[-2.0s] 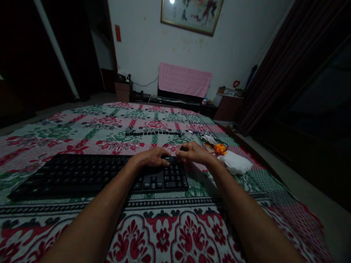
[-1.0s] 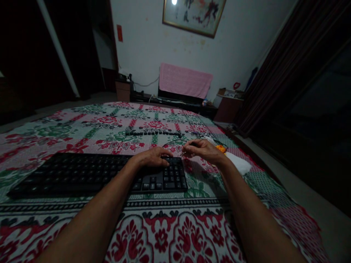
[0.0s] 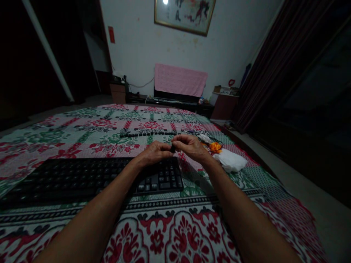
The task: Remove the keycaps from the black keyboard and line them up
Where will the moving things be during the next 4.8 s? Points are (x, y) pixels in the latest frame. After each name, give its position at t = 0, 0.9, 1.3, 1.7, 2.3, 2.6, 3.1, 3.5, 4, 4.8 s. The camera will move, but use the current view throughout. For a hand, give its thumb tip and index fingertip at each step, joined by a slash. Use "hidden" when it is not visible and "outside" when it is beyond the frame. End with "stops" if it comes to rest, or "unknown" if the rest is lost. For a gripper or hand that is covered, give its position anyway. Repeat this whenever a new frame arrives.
left hand: (172, 155)/(170, 158) (176, 160)/(176, 162) (178, 159)/(176, 162) (179, 158)/(174, 160) (177, 157)/(178, 159) (178, 154)/(176, 158) (178, 158)/(177, 159) (179, 155)/(176, 159) (176, 155)/(174, 160) (177, 155)/(173, 160)
right hand: (174, 143)/(172, 143) (177, 150)/(172, 150) (178, 148)/(174, 146) (176, 151)/(172, 150) (175, 154)/(173, 158) (174, 154)/(170, 158) (174, 157)/(178, 161) (174, 155)/(170, 157) (173, 155)/(167, 155) (173, 155)/(168, 155)

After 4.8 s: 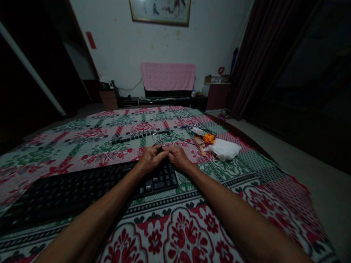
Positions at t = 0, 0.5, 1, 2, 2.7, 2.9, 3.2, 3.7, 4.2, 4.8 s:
left hand: (168, 153)/(166, 158) (170, 155)/(167, 159) (169, 153)/(167, 157) (168, 155)/(167, 157) (165, 152)/(165, 155) (166, 153)/(167, 156) (167, 155)/(168, 157) (162, 152)/(165, 147) (163, 152)/(168, 144) (163, 151)/(167, 148)

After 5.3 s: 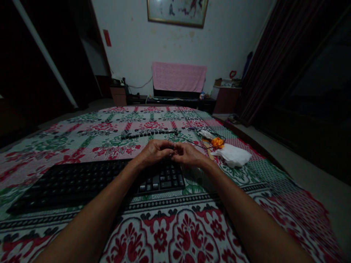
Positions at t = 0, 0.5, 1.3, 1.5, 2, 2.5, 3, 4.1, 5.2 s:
black-handled wire keycap puller: (174, 149) (174, 146) (173, 147) (174, 148) (172, 151) (175, 152) (184, 142) (175, 149) (174, 130)
black keycap: hidden hidden hidden hidden (163, 141) (163, 146) (165, 147) (169, 148) (171, 133)
left hand: (171, 152)/(176, 149) (172, 151)/(170, 152) (166, 161)/(165, 163) (165, 156)/(163, 158) (164, 142)/(162, 142) (163, 146)/(161, 146) (165, 146)/(163, 146) (167, 148)/(166, 146) (158, 145)/(159, 147)
right hand: (171, 158)/(169, 153) (170, 151)/(166, 141) (171, 152)/(171, 155) (171, 154)/(172, 157) (175, 158)/(173, 161) (172, 159)/(174, 163) (178, 145)/(177, 146) (171, 152)/(168, 150) (171, 134)/(171, 132)

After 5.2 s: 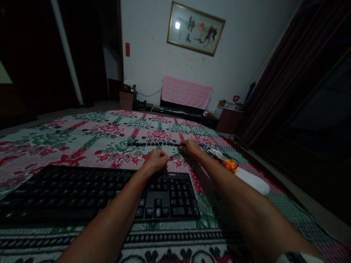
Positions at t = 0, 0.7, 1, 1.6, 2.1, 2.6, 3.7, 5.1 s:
black-handled wire keycap puller: (184, 144) (184, 144) (194, 140) (199, 165) (194, 168) (191, 170) (188, 172) (188, 168)
left hand: (167, 158)/(167, 160) (168, 159)/(168, 161) (168, 158)/(169, 161) (172, 178)/(173, 178) (171, 177)/(171, 174) (171, 176)/(171, 174) (179, 218)/(173, 173) (178, 222)/(173, 172)
right hand: (180, 148)/(180, 146) (181, 147)/(181, 147) (190, 142)/(187, 140) (192, 169)/(189, 165) (187, 175)/(187, 175) (185, 178)/(185, 179) (181, 172)/(184, 180) (183, 171)/(183, 168)

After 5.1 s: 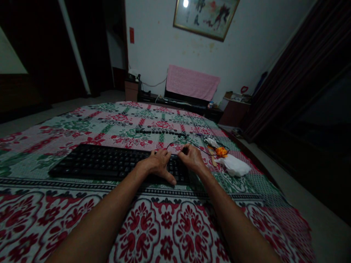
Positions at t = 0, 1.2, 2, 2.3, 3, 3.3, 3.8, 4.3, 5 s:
black-handled wire keycap puller: (184, 150) (177, 150) (188, 143) (187, 146) (184, 150) (185, 147) (177, 150) (180, 149) (196, 145)
right hand: (180, 152)/(180, 150) (177, 152)/(176, 149) (184, 148)/(182, 151) (181, 148)/(181, 149) (180, 152)/(180, 154) (181, 150)/(181, 154) (177, 154)/(177, 153) (179, 152)/(179, 154) (191, 142)/(190, 145)

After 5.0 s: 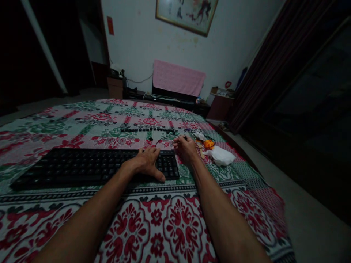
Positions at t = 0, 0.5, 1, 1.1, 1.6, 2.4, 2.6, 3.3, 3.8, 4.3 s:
black-handled wire keycap puller: (184, 139) (181, 130) (203, 140) (206, 140) (184, 144) (207, 147) (204, 147) (190, 130) (189, 137) (190, 138)
right hand: (179, 136)/(179, 139) (174, 128)/(175, 132) (197, 141)/(197, 143) (199, 138)/(198, 141) (178, 140)/(178, 143) (202, 149)/(202, 150) (199, 147)/(199, 149) (184, 129)/(183, 132) (183, 136)/(182, 138) (186, 135)/(184, 137)

